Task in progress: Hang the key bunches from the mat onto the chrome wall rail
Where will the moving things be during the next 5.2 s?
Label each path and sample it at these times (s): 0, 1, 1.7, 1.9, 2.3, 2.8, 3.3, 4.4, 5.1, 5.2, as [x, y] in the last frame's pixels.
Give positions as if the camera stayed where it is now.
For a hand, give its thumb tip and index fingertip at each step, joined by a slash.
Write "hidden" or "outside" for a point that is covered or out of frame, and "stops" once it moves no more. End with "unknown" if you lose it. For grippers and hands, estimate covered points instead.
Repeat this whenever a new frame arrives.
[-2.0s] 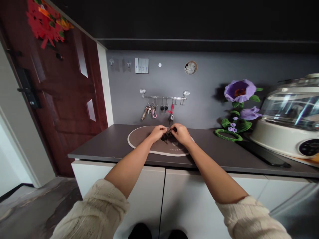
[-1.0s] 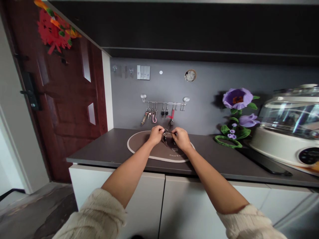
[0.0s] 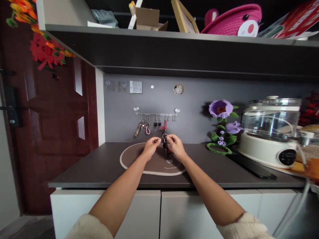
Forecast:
key bunch with dark brown strap: [166, 145] hidden [171, 129] [170, 130] stops
key bunch with black fob: hidden [168, 151] [168, 151] [168, 151] [168, 151] [168, 151] [168, 151] [167, 151] [164, 145] [165, 144]
left hand: [162, 140]/[161, 140] [161, 143]/[161, 145] [161, 144]/[161, 146] [161, 143]/[161, 146] [162, 145]/[162, 147] [161, 147]/[162, 148] [161, 147]/[162, 148] [160, 146]/[161, 147] stops

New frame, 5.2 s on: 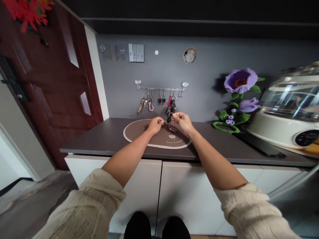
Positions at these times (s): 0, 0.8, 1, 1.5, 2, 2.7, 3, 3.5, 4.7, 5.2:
key bunch with black fob: [169, 119] [178, 114] [181, 109] [183, 100] [180, 100] [179, 103] stops
left hand: [163, 121]/[164, 122] [164, 121]/[165, 123] [165, 122]/[166, 123] [167, 122]/[167, 124] [167, 122]/[168, 124] [168, 123]/[168, 125] [168, 126]/[170, 126] [173, 132]/[176, 132] [171, 121]/[169, 122] [173, 120]/[172, 121]
right hand: [173, 114]/[173, 116] [183, 108]/[182, 111] [185, 104]/[184, 107] [185, 94]/[184, 97] [183, 95]/[181, 97] [183, 102]/[182, 102] [181, 109]/[180, 109] [178, 127]/[178, 126] [172, 123]/[171, 124] [175, 120]/[174, 121]

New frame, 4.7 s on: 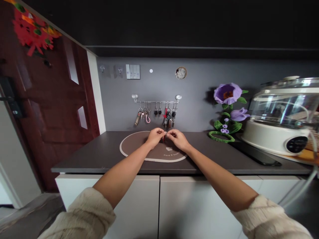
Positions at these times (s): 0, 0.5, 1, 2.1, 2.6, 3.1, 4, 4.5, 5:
key with red-orange tag: [164, 138] [168, 137] [177, 127] [178, 112] stops
left hand: [166, 132]/[165, 133] [169, 132]/[168, 132] [164, 132]/[163, 136] [163, 133]/[163, 137] [162, 133]/[162, 136] [160, 131]/[158, 129] [152, 148]/[140, 125] [148, 129]/[136, 117] unknown
right hand: [168, 135]/[167, 135] [170, 131]/[170, 133] [177, 121]/[178, 124] [178, 108]/[178, 110] [178, 113]/[177, 114] [175, 126]/[175, 125] [169, 144]/[182, 124] [171, 131]/[177, 121] [168, 115]/[181, 111]

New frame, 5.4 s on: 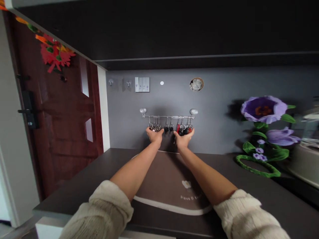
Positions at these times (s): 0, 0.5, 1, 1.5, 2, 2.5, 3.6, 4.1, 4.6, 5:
key bunch with tan fob: [151, 127] [149, 125] [156, 124] [154, 168] stops
key bunch with pink loop: [158, 129] [158, 134] [160, 135] [151, 150] [142, 166] stops
small silver key bunch: [155, 127] [152, 125] [159, 124] [148, 171] stops
small black-headed key: [166, 129] [166, 129] [166, 129] [166, 129] [168, 128] [167, 123] [163, 166] stops
small black-headed key: [171, 129] [171, 129] [171, 129] [171, 129] [171, 128] [172, 122] [166, 169] stops
key bunch with red strap: [178, 130] [182, 127] [184, 125] [183, 171] stops
key bunch with dark brown strap: [182, 131] [186, 126] [188, 132] [195, 171] stops
key bunch with black fob: [186, 131] [190, 125] [189, 124] hidden hidden hidden hidden hidden hidden hidden
key with red-orange tag: [190, 130] [196, 125] [192, 122] hidden hidden hidden hidden hidden hidden hidden
left hand: [162, 129]/[151, 127] [157, 125]/[148, 122] [166, 127]/[159, 120] [160, 157]/[158, 154] [155, 156]/[154, 158] [156, 156]/[155, 161] [149, 128]/[143, 148] [139, 144]/[138, 165] [152, 143]/[149, 146] [151, 153]/[153, 154]
right hand: [176, 131]/[193, 128] [183, 127]/[197, 123] [182, 128]/[187, 119] [176, 153]/[180, 152] [166, 129]/[169, 127] [169, 123]/[168, 123] [185, 127]/[188, 149] [190, 147]/[190, 168] [166, 141]/[164, 147] [159, 150]/[158, 149]

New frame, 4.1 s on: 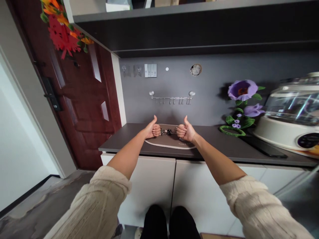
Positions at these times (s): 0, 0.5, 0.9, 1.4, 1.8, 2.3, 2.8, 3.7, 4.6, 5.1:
key bunch with tan fob: [163, 131] [163, 131] [163, 131] [163, 131] [161, 128] [160, 125] [159, 124] [162, 121] [156, 108] [157, 109]
left hand: [153, 116]/[153, 128] [161, 116]/[159, 119] [160, 124]/[161, 125] [160, 128]/[160, 129] [160, 124]/[159, 124] [161, 120]/[159, 121] [160, 120]/[159, 122] [157, 118]/[157, 121] [153, 116]/[154, 118] [151, 117]/[153, 118]
right hand: [186, 116]/[186, 129] [171, 114]/[169, 118] [165, 122]/[164, 121] [165, 126]/[163, 127] [164, 125]/[162, 125] [162, 123]/[161, 123] [163, 121]/[162, 121] [167, 115]/[165, 117] [158, 100]/[157, 101] [159, 101]/[157, 102]

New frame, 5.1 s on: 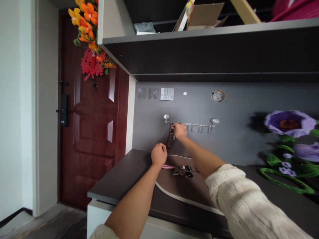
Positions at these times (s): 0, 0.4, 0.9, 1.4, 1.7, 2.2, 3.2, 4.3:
key bunch with pink loop: [168, 167] [168, 167] [168, 167] [168, 167] [168, 167] [177, 169] [175, 159] [179, 163]
left hand: [164, 146]/[165, 148] [164, 146]/[165, 149] [170, 155]/[170, 156] [177, 165]/[178, 166] [180, 167]/[180, 169] [178, 163]/[179, 165] [175, 151]/[176, 152] [179, 154]/[181, 152]
right hand: [173, 127]/[171, 128] [177, 126]/[173, 126] [183, 151]/[180, 147] [184, 164]/[180, 164] [184, 164]/[180, 164] [183, 164]/[180, 163] [181, 159]/[179, 159] [186, 155]/[184, 155]

